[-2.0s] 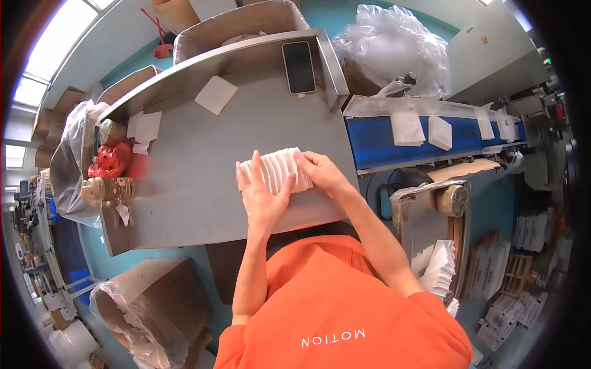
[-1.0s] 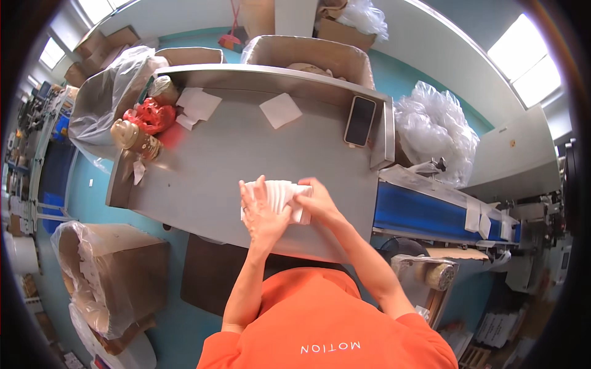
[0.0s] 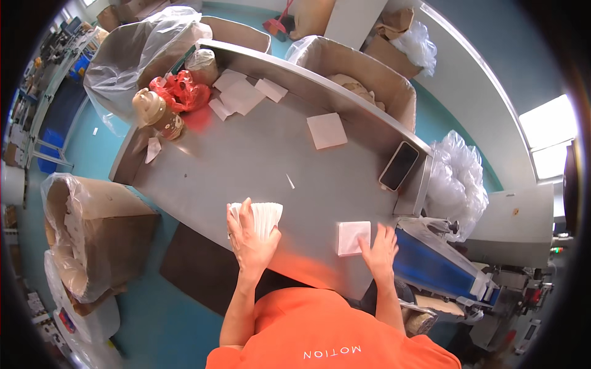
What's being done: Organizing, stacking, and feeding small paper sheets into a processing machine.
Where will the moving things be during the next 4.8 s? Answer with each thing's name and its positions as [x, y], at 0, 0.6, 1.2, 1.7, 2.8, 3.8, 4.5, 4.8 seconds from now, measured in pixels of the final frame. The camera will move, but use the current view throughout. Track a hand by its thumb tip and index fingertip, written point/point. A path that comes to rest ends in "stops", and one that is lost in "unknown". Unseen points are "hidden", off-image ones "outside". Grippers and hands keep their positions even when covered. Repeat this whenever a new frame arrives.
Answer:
short row of folded white napkins: [258, 220] [262, 215] [268, 219] [282, 220] [354, 249] [367, 252] stops
small stack of white napkins: [354, 238] [354, 238] [354, 238] [352, 233] [434, 264] hidden hidden hidden
folded white napkin: hidden [328, 125] [326, 141] hidden hidden hidden hidden hidden
small stack of white napkins: hidden hidden hidden hidden [371, 253] [473, 285] hidden hidden
small stack of white napkins: hidden hidden hidden hidden hidden [413, 268] [476, 288] [476, 288]
small stack of white napkins: hidden hidden hidden hidden hidden hidden [389, 253] [413, 253]
left hand: [272, 229]/[246, 200] [275, 227]/[251, 196] [272, 226]/[251, 196] [280, 225]/[264, 192] [354, 255]/[335, 223] [363, 263]/[350, 227] [366, 264]/[356, 230] [368, 268]/[359, 234]
right hand: [363, 234]/[375, 225] [313, 135]/[317, 131] [341, 146]/[339, 144] [366, 241]/[370, 238] [373, 260]/[365, 252] [378, 263]/[371, 258] [385, 259]/[377, 255] [372, 257]/[365, 253]

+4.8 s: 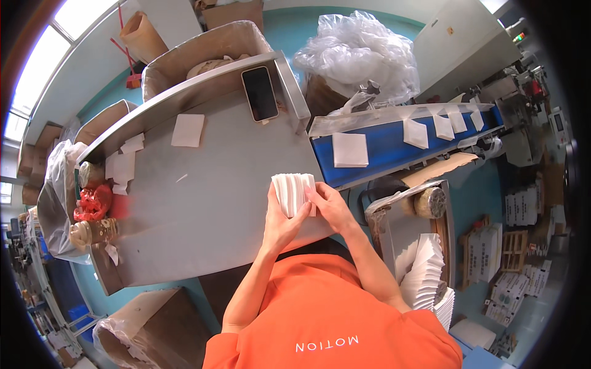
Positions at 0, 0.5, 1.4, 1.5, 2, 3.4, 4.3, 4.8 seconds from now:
short row of folded white napkins: [294, 193] [291, 193] [323, 151] [325, 157] [357, 158] hidden hidden hidden
tape-wrapped cylindrical weight: [429, 202] [429, 202] [429, 202] [429, 202] [429, 202] [429, 202] [429, 202] [414, 222]
left hand: [306, 203]/[277, 181] [304, 204]/[282, 181] [316, 163]/[318, 142] [350, 173]/[356, 155] [429, 246]/[423, 241] [422, 247]/[413, 247] [413, 251]/[411, 249] [404, 231]/[427, 212]
right hand: [309, 189]/[305, 189] [314, 190]/[311, 190] [342, 242]/[338, 241] [368, 255]/[365, 251] [430, 302]/[428, 298] [418, 268]/[424, 259] [401, 277]/[417, 279] [398, 281]/[406, 283]

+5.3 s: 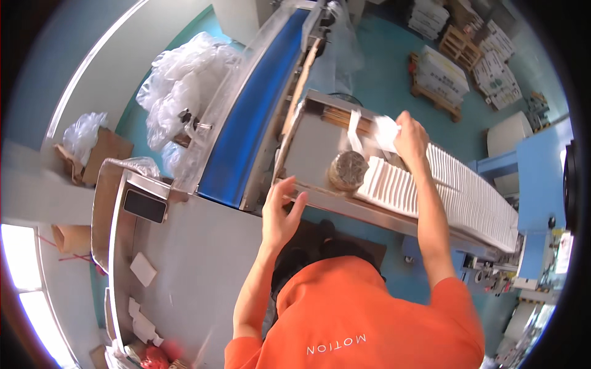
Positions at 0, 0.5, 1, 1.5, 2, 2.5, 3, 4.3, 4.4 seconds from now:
thick stack of white napkins: [386, 134] [219, 234] [189, 324] [179, 323] [170, 302] [193, 259] [261, 206] [212, 292] [214, 309]
white paper scraps: [355, 132] [355, 132] [355, 132] [355, 132] [355, 132] [355, 132] [355, 132] [191, 261] [158, 318]
left hand: [303, 199]/[293, 182] [194, 245]/[219, 219] [202, 320]/[201, 313] [195, 328]/[188, 310] [183, 312]/[182, 288] [212, 258]/[197, 255] [256, 208]/[263, 199] [220, 287]/[222, 268] [219, 302]/[221, 288]
right hand: [396, 124]/[397, 120] [228, 211]/[223, 202] [150, 274]/[143, 268] [149, 266]/[151, 264] [173, 278]/[172, 276] [219, 251]/[206, 247] [271, 218]/[271, 199] [204, 241]/[194, 238] [175, 292]/[162, 288]

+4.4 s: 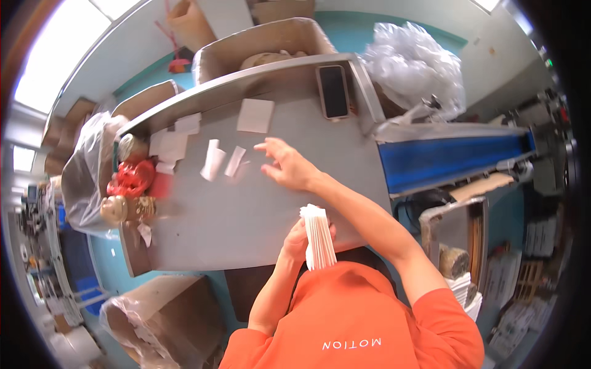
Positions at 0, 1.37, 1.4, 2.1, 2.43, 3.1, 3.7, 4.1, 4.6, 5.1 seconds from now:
long row of folded white napkins: [450, 309] [450, 309] [450, 309] [450, 309] [450, 309] [446, 320] [456, 294] [370, 221] [308, 178] [305, 158]
thick stack of white napkins: [318, 237] [310, 173] [315, 173] [447, 159] [447, 159] [447, 159] [447, 159] [447, 159] hidden hidden
white paper scraps: [220, 161] [184, 156] [184, 156] hidden hidden hidden hidden hidden hidden hidden
left hand: [306, 228]/[315, 220] [288, 173]/[304, 166] [294, 172]/[309, 166] [410, 205]/[409, 198] [442, 248]/[444, 242] [455, 264]/[452, 249] [456, 257]/[467, 229] [294, 224]/[274, 190] [310, 244]/[294, 231] [304, 199]/[293, 194]
right hand: [266, 166]/[260, 148] [335, 170]/[336, 170] [339, 171]/[340, 170] [396, 235]/[404, 228] [441, 343]/[443, 346] [435, 363]/[434, 367] [444, 327]/[447, 327] [414, 241]/[436, 216] [284, 135]/[285, 121] [450, 254]/[473, 247]

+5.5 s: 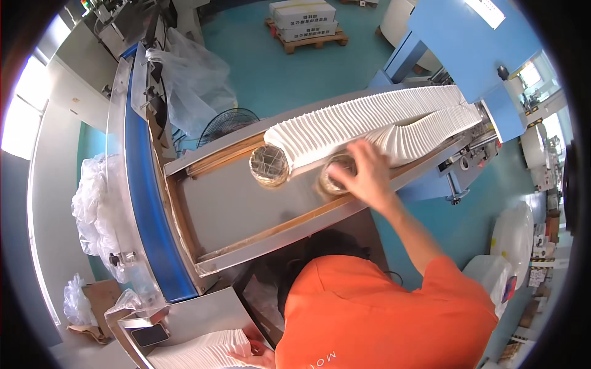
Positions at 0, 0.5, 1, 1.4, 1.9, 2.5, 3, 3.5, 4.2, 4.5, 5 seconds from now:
long row of folded white napkins: [203, 351] [203, 351] [206, 353] [198, 350] [205, 340] [241, 348] [235, 355] [232, 361] [232, 354] [240, 343] [238, 346]
tape-wrapped cylindrical weight: [338, 174] [354, 167] [365, 163] [365, 163] [365, 163] [365, 163] hidden hidden hidden hidden hidden
small stack of white napkins: hidden hidden hidden hidden hidden hidden [174, 360] [109, 335] stops
small stack of white napkins: hidden hidden hidden hidden hidden hidden hidden hidden [204, 300] [186, 287] [152, 254]
left hand: [237, 350]/[247, 343] [228, 352]/[231, 351] [237, 363]/[236, 349] [198, 360]/[190, 368] [158, 343]/[160, 354] outside outside outside stops
right hand: [333, 171]/[353, 144] [356, 178]/[368, 173] [251, 323]/[239, 303] [236, 343]/[238, 319] [232, 336]/[238, 313] [208, 331]/[196, 315] [199, 306]/[205, 310] [191, 325]/[195, 316] [208, 299]/[208, 298] [191, 292]/[195, 291] [193, 289]/[195, 290]

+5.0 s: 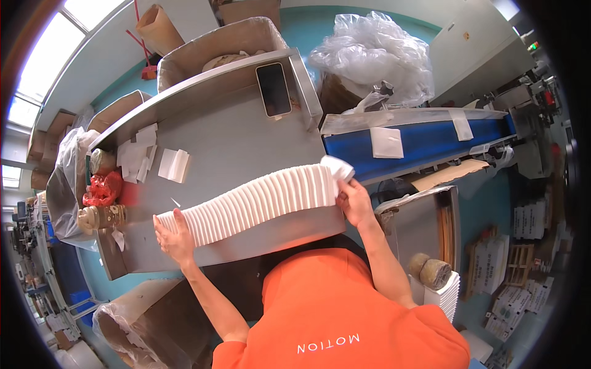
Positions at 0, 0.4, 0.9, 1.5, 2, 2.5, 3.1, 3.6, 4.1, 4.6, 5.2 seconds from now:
long row of folded white napkins: [247, 205] [247, 205] [247, 203] [252, 201] [254, 201] [256, 200] stops
small stack of white napkins: [337, 172] [451, 121] [451, 121] [451, 121] [451, 121] hidden hidden hidden hidden hidden hidden
small stack of white napkins: hidden [329, 189] [373, 144] [373, 144] [373, 144] [373, 144] hidden hidden hidden hidden hidden
small stack of white napkins: hidden hidden [330, 187] [378, 145] [378, 145] [378, 145] [378, 145] hidden hidden hidden hidden
small stack of white napkins: hidden hidden hidden [336, 158] [460, 129] [460, 129] [460, 129] [460, 129] hidden hidden hidden
small stack of white napkins: hidden hidden hidden hidden [338, 158] [441, 132] [441, 132] [441, 132] hidden hidden hidden
small stack of white napkins: hidden hidden hidden hidden hidden [351, 151] [431, 131] [431, 131] [431, 131] hidden hidden
right hand: [340, 178]/[332, 175] [328, 183]/[322, 183] [330, 184]/[324, 181] [336, 174]/[330, 174] [341, 173]/[332, 174] [337, 172]/[331, 171] [327, 173]/[324, 172] [327, 172]/[323, 171] [324, 172]/[323, 171] [322, 174]/[319, 172] [314, 176]/[312, 176]

